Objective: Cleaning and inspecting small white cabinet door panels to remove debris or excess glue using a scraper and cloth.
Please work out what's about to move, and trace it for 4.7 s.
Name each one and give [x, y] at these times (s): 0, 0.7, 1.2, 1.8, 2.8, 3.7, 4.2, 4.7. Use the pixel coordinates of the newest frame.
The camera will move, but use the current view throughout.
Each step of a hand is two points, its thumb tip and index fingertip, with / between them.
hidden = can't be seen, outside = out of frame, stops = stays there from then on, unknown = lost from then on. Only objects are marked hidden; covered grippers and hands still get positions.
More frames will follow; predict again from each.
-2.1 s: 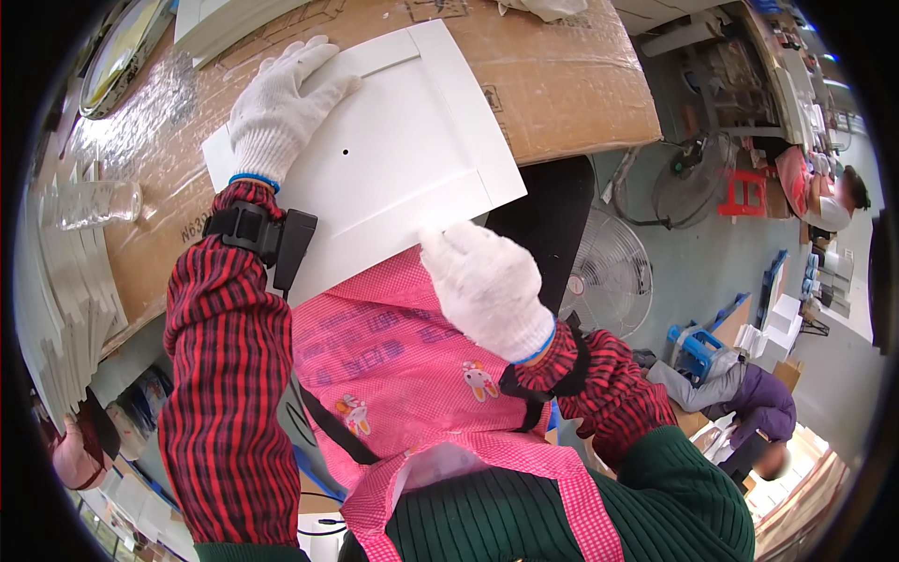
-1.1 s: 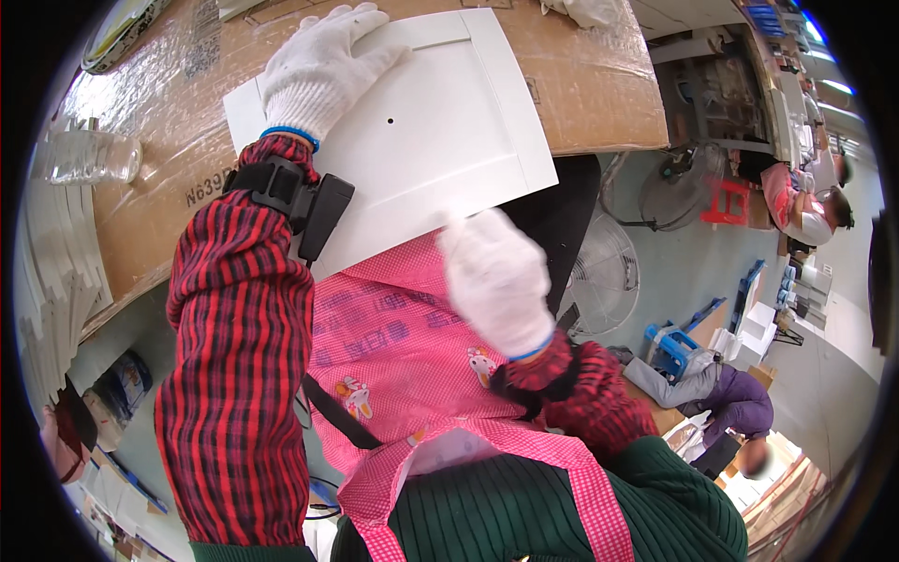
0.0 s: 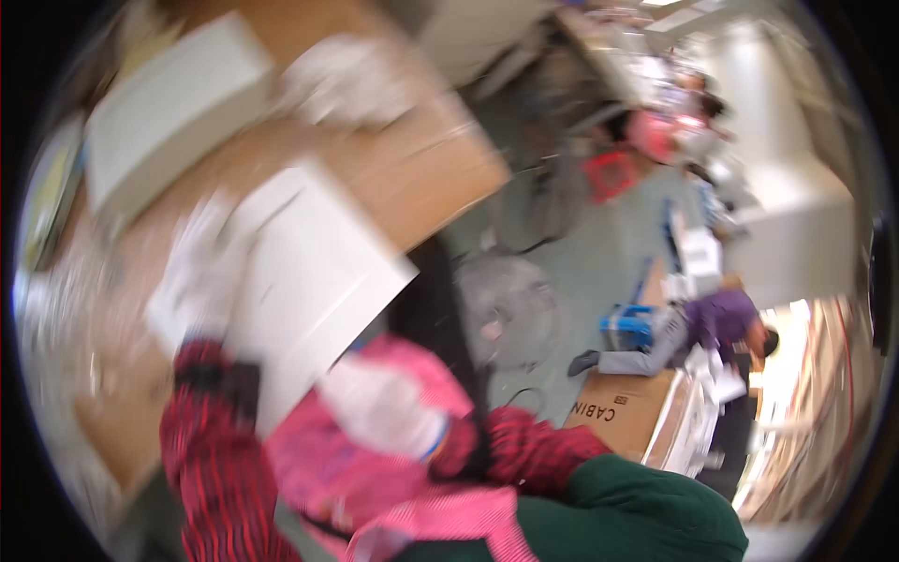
small white cabinet door panel: [288, 288] [261, 293] [261, 295] [262, 303] [260, 297] [263, 294] [293, 281] [296, 322]
black-handled scraper knife: hidden hidden hidden hidden hidden [455, 396] [446, 401] [439, 345]
left hand: [242, 235]/[224, 199] [224, 236]/[210, 208] [228, 231]/[221, 200] [239, 240]/[217, 206] [239, 232]/[217, 200] [214, 404]/[174, 364] [169, 377]/[178, 351] [239, 433]/[266, 385]
right hand: [330, 393]/[327, 383] [351, 294]/[358, 296] [323, 341]/[330, 330] [347, 239]/[334, 228] [443, 370]/[428, 363] [427, 369]/[409, 376] [422, 376]/[406, 382] [428, 347]/[420, 329]

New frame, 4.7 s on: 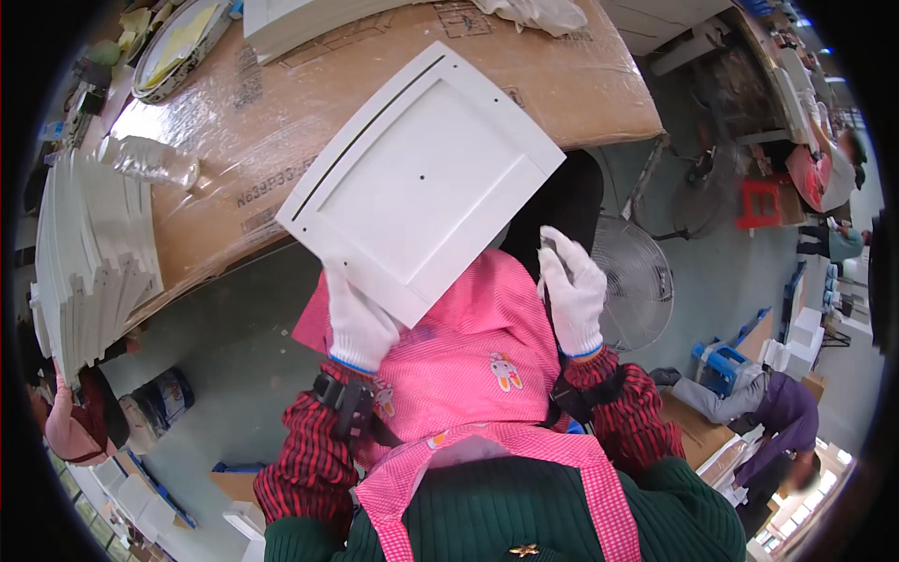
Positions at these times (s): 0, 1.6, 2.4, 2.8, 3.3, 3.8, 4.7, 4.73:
small white cabinet door panel: [421, 180] [400, 183] [361, 177] stops
black-handled scraper knife: [553, 256] [587, 132] hidden hidden hidden hidden hidden hidden
left hand: [317, 255]/[366, 229] [330, 269]/[372, 254] [283, 235]/[294, 243] stops
right hand: [542, 252]/[541, 232] [578, 125]/[577, 114] [459, 133]/[428, 124] [455, 91]/[420, 81] [448, 55]/[427, 43] [452, 46]/[436, 32] [453, 68]/[441, 55] [455, 69]/[441, 55]

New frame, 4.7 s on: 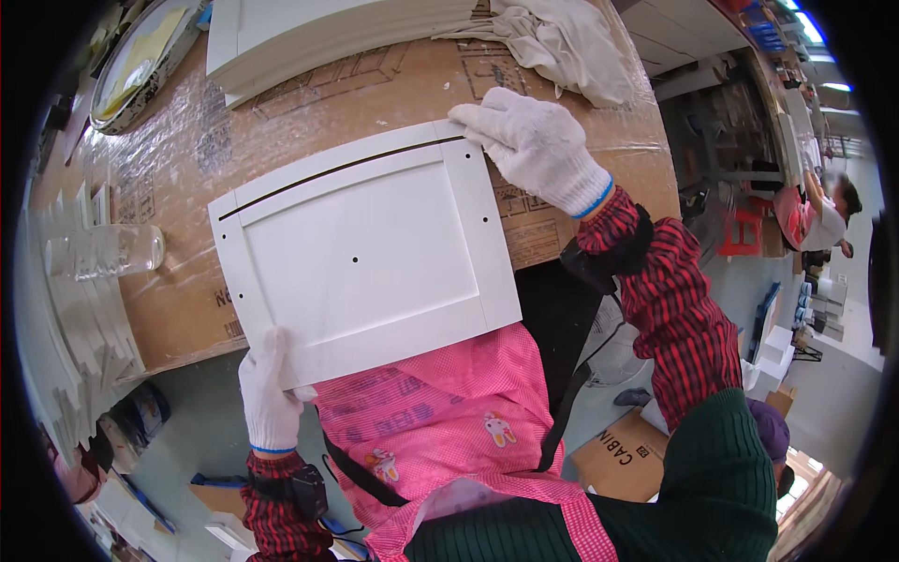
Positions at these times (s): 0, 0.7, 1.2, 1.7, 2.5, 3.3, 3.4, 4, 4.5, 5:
small white cabinet door panel: [358, 259] [358, 262] [360, 265] [361, 263] [366, 260] [442, 235] [443, 234] [449, 233] [442, 238] [443, 238]
left hand: [272, 324]/[286, 330] [270, 328]/[286, 334] [270, 334]/[287, 337] [272, 333]/[289, 335] [278, 332]/[296, 333] [442, 340]/[462, 327] [443, 339]/[463, 324] [443, 338]/[460, 326] [441, 331]/[456, 318] [443, 334]/[456, 318]
right hand: [476, 135]/[460, 113] [479, 136]/[459, 121] [488, 136]/[463, 118] [486, 135]/[464, 121] [484, 111]/[469, 94] [413, 160]/[406, 142] [415, 158]/[407, 141] [439, 129]/[435, 111] [428, 185]/[415, 159] [423, 188]/[413, 162]

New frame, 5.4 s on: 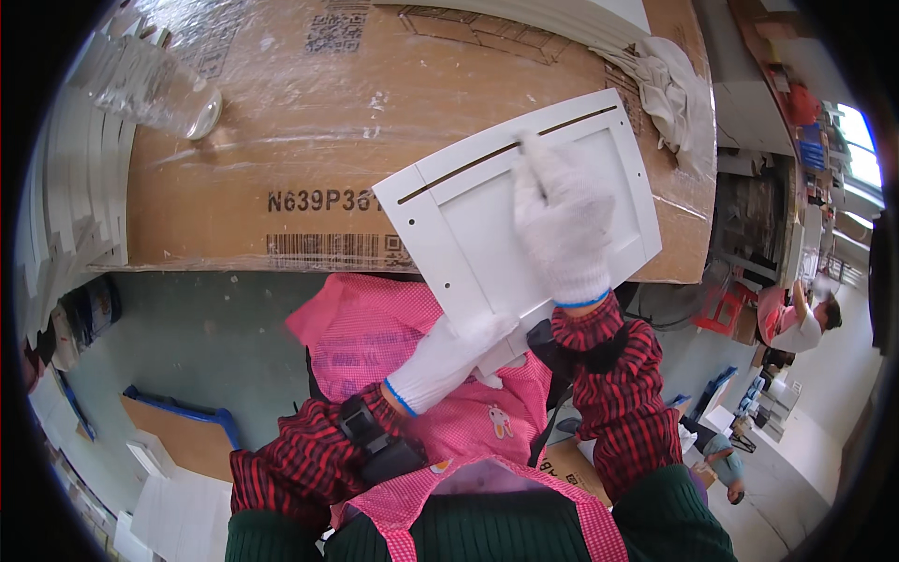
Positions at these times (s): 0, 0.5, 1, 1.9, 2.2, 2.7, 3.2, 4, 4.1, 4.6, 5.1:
small white cabinet door panel: [527, 225] [402, 224] [306, 246] [454, 188] [446, 201] [459, 201] [478, 207] [543, 237] [566, 261] [461, 297] [127, 22]
black-handled scraper knife: hidden hidden hidden hidden hidden hidden hidden hidden [670, 295] [616, 326] [526, 315]
left hand: [511, 315]/[513, 315] [511, 320]/[510, 319] [511, 319]/[518, 318] [284, 249]/[431, 271] [291, 235]/[438, 274] [331, 227]/[430, 261] [373, 242]/[420, 248] [415, 259]/[447, 256] [419, 307]/[441, 276] [316, 368]/[365, 347] [82, 439]/[72, 377]
right hand: [515, 170]/[513, 140] [435, 204]/[415, 169] [412, 215]/[385, 185] [398, 302]/[387, 288] [399, 152]/[384, 135] [426, 148]/[400, 126] [413, 139]/[393, 122] [601, 236]/[607, 210] [681, 257]/[685, 240] [646, 299]/[625, 287] [547, 294]/[520, 292]

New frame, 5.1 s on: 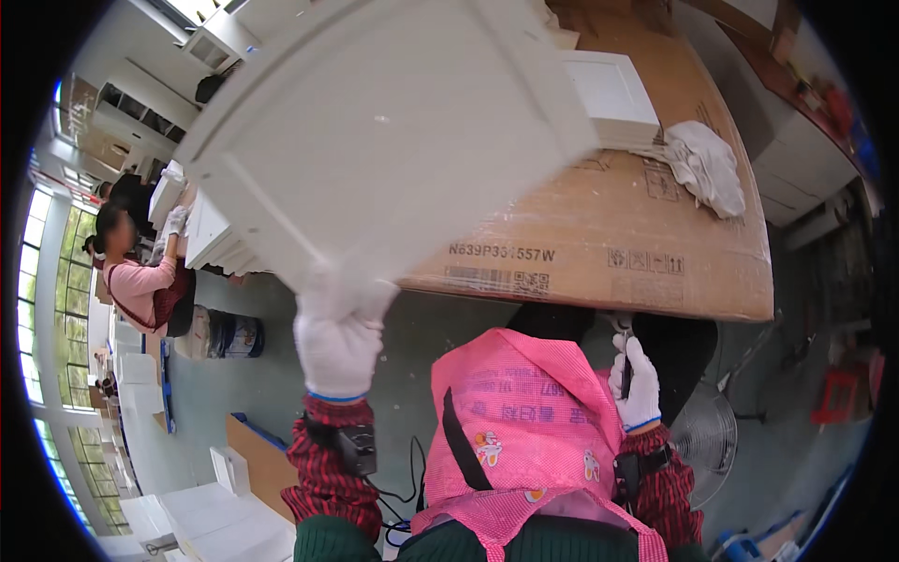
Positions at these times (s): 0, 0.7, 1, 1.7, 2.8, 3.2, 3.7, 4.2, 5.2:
small white cabinet door panel: [386, 126] [202, 191] [220, 190] hidden [237, 171] stops
small white cabinet door panel: [604, 87] [604, 87] [604, 87] [604, 87] [528, 288] [574, 297] [644, 265] [648, 250] [633, 253]
black-handled scraper knife: [625, 368] [620, 355] [627, 373] [608, 373] [558, 264] [527, 207] stops
crumpled white cloth: [704, 166] [704, 166] [704, 166] [704, 166] [704, 166] [722, 186] [695, 286] [712, 250] [688, 227]
left hand: [308, 272]/[326, 249] [137, 250]/[142, 246] [160, 195]/[169, 194] outside [436, 307]/[441, 300] [476, 294]/[480, 290] [578, 255]/[576, 254] [574, 234]/[575, 237] [549, 218]/[562, 224]
right hand: [636, 340]/[617, 343] [625, 330]/[611, 336] [635, 348]/[620, 353] [595, 367]/[606, 350] [664, 189]/[655, 198] [726, 182]/[728, 168] [692, 288]/[687, 266] [699, 246]/[700, 220] [663, 217]/[663, 206]

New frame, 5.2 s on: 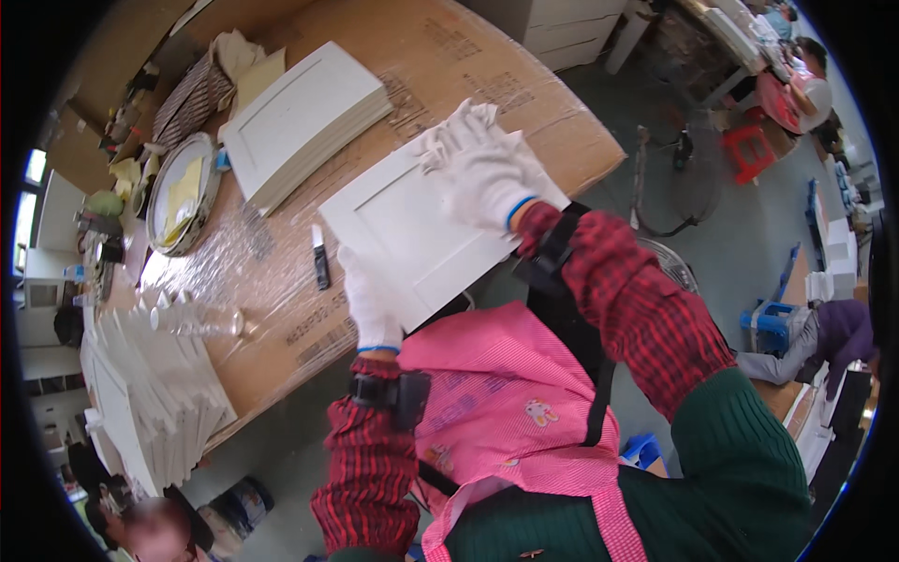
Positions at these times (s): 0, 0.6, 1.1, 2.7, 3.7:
small white cabinet door panel: [438, 218] [452, 205] [445, 218] [443, 206] [464, 226]
crumpled white cloth: [475, 152] [527, 228] [384, 241] [349, 243] [504, 103]
left hand: [345, 249]/[365, 239] [333, 249]/[364, 235] [351, 258]/[364, 239] [388, 283]/[388, 261] [396, 241]/[404, 244]
right hand: [444, 162]/[440, 151] [505, 241]/[499, 235] [368, 278]/[357, 253] [346, 278]/[335, 261] [358, 170]/[376, 143]

